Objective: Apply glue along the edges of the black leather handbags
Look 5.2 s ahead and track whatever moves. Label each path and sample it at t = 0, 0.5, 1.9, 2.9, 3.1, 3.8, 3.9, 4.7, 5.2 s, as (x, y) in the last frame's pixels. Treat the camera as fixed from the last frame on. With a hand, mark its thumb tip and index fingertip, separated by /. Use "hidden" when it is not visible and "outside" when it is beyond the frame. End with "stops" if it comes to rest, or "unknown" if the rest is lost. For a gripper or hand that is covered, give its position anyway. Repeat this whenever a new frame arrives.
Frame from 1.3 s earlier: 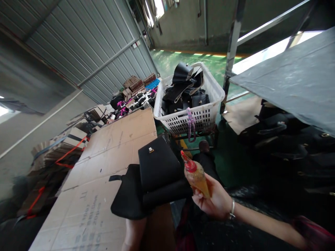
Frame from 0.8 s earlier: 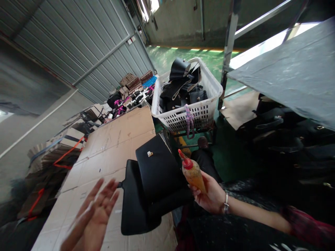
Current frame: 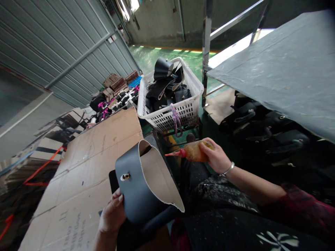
black leather handbag with metal clasp: (144, 187) (147, 181) (147, 181) (147, 181) (146, 180) (147, 180) (147, 179) (145, 180) (141, 178)
glue squeeze bottle with red nozzle: (194, 151) (187, 142) (188, 143) (196, 165) (196, 155) (196, 167) (198, 172) (201, 178) (202, 163)
left hand: (123, 194)/(127, 188) (131, 183)/(137, 173) (131, 182)/(136, 173) (132, 182)/(136, 173) (132, 182)/(136, 172) (132, 182)/(136, 171) (133, 182)/(137, 172) (127, 184)/(129, 174) unknown
right hand: (199, 144)/(201, 145) (190, 138)/(196, 139) (192, 138)/(196, 138) (198, 156)/(202, 157) (199, 150)/(203, 150) (197, 159)/(201, 159) (199, 164)/(203, 165) (202, 167)/(205, 167) (205, 155)/(202, 156)

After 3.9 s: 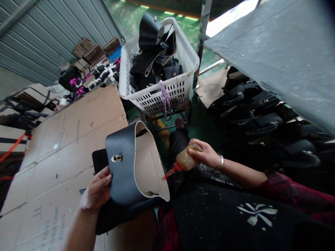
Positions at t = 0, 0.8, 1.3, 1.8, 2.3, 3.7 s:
black leather handbag with metal clasp: (131, 170) (128, 171) (122, 170) (116, 169) stops
glue squeeze bottle with red nozzle: (186, 159) (189, 164) (191, 150) (187, 146) (171, 142) (173, 159)
left hand: (112, 177)/(118, 164) (104, 180)/(108, 167) unknown
right hand: (187, 151)/(191, 151) (190, 154)/(193, 153) (195, 142)/(191, 142) (191, 138)/(194, 138) (175, 136)/(180, 136) (174, 150)/(179, 151)

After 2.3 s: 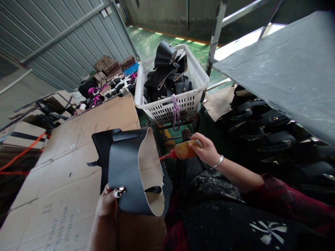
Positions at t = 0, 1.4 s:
glue squeeze bottle with red nozzle: (184, 150) (185, 167)
right hand: (188, 144)/(192, 144) (187, 158)/(191, 160)

